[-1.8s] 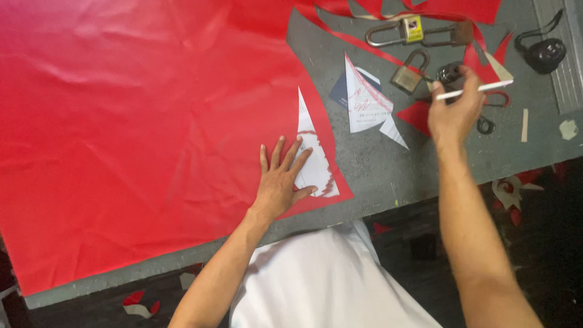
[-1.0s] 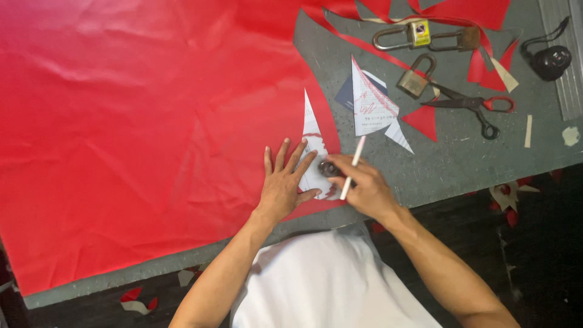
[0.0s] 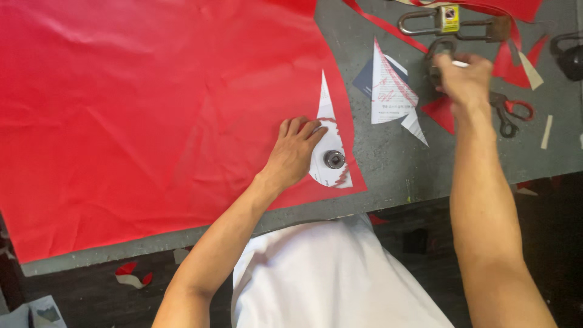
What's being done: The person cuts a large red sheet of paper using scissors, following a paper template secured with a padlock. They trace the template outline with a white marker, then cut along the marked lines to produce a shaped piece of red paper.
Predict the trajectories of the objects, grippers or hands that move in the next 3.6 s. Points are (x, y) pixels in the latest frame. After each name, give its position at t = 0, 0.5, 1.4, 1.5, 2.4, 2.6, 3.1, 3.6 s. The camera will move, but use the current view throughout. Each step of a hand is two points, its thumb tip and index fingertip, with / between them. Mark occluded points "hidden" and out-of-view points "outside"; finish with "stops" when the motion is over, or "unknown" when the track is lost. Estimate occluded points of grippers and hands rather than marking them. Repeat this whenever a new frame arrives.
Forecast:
small brass padlock: (440, 62) (346, 108) (336, 111) (338, 108) (344, 113) (347, 121) stops
white marker: (460, 64) (372, 110) (354, 103) (354, 103) (356, 107) (433, 100) (551, 147) outside
left hand: (306, 148)/(323, 128) (309, 124)/(325, 99) (327, 134)/(327, 98) (325, 122)/(318, 96) (334, 129)/(330, 113) (326, 135)/(325, 117) (301, 88)/(302, 74) (299, 60)/(299, 35)
right hand: (438, 55)/(450, 56) (340, 134)/(346, 97) (333, 132)/(333, 94) (331, 131)/(332, 93) (327, 134)/(336, 91) (385, 123)/(410, 87) outside outside

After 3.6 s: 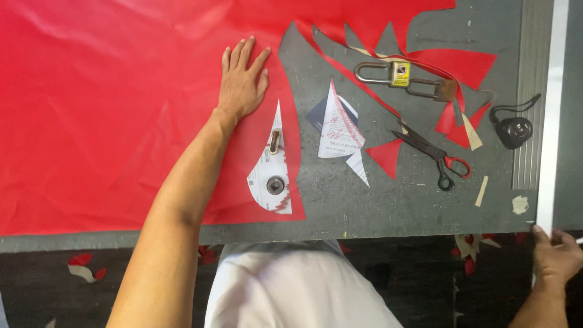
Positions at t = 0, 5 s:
white marker: (578, 241) (317, 241)
long metal ruler: (552, 123) (292, 156)
right hand: (540, 226)/(554, 229) (293, 234)/(299, 223)

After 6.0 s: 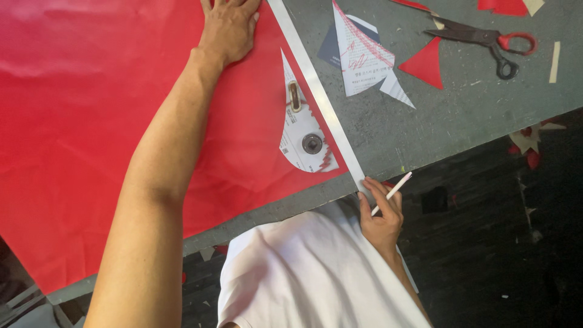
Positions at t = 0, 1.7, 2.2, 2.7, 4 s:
white marker: (392, 193) (374, 165) (375, 165) (382, 160) (301, 59)
long metal ruler: (318, 96) (309, 79) (310, 76) (307, 81) (316, 76)
right hand: (361, 196)/(366, 182) (344, 173)/(349, 153) (347, 174)/(350, 153) (362, 164)/(365, 144) (299, 61)/(295, 50)

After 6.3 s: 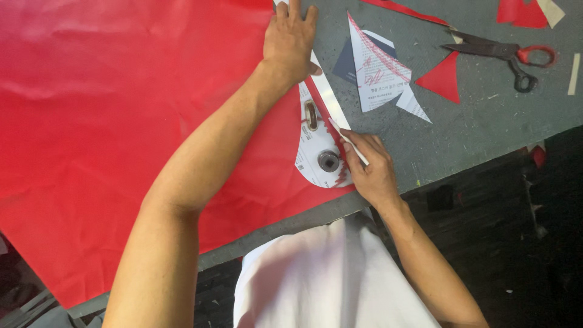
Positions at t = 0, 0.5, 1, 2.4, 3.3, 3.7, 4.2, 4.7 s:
white marker: (348, 141) (346, 135) (423, 226) (492, 97) stops
long metal ruler: (322, 87) (328, 95) (355, 142) (466, 157) stops
scissors with red and black handles: (504, 52) (504, 52) (504, 52) (522, 50) (475, 192) (402, 245) (389, 231) (389, 230)
left hand: (313, 74)/(308, 13) (316, 76)/(311, 17) (320, 64)/(314, 22) (352, 179)/(328, 148) (331, 159)/(311, 145) (343, 186)/(329, 146) (342, 188)/(336, 151) (343, 189)/(336, 150)
right hand: (347, 146)/(344, 130) (345, 139)/(342, 123) (411, 235)/(412, 222) (539, 75)/(540, 51) (461, 212)/(458, 189) (406, 282)/(401, 265) (386, 269)/(388, 247) (386, 267)/(389, 246)

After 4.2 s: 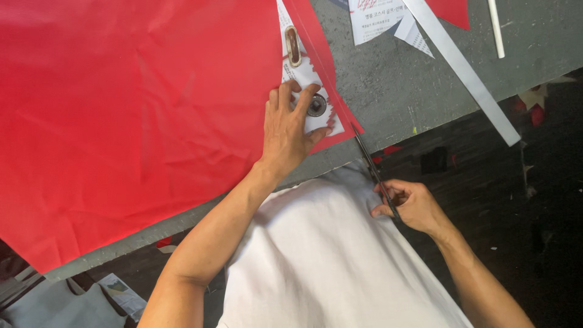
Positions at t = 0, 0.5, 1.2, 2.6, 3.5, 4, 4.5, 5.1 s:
small brass padlock: (292, 46) (292, 46) (292, 46) (292, 46) (292, 46) (292, 46) (279, 44) (263, 48)
scissors with red and black handles: (375, 175) (376, 174) (374, 170) (368, 159) (362, 148) (365, 148) (364, 139) (366, 140)
left hand: (327, 132)/(319, 87) (329, 132)/(319, 87) (329, 132)/(319, 86) (328, 133)/(315, 88) (328, 135)/(314, 89) (314, 101)/(278, 59) (287, 69)/(273, 30) (268, 74)/(252, 43)
right hand: (373, 215)/(376, 195) (373, 213)/(377, 193) (370, 210)/(376, 192) (360, 198)/(369, 181) (354, 185)/(364, 171) (356, 183)/(368, 169) (358, 178)/(368, 166) (359, 178)/(370, 165)

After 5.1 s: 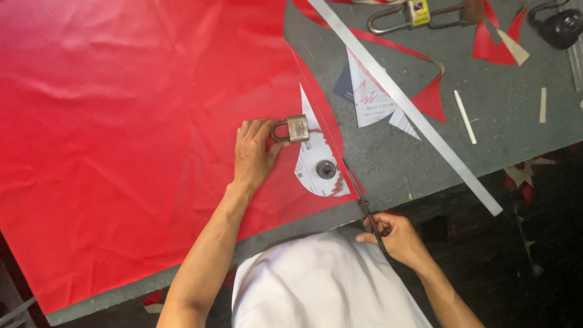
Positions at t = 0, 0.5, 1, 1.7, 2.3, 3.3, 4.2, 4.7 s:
scissors with red and black handles: (365, 206) (365, 207) (365, 208) (363, 203) (364, 203) (356, 190) (349, 173) (346, 165)
left hand: (286, 145)/(277, 121) (298, 153)/(283, 112) (316, 158)/(303, 100) stops
right hand: (358, 241)/(368, 229) (359, 242)/(367, 230) (357, 243)/(367, 231) (353, 238)/(363, 230) (354, 238)/(362, 228) (347, 224)/(357, 216) (341, 206)/(346, 198) (336, 197)/(343, 191)

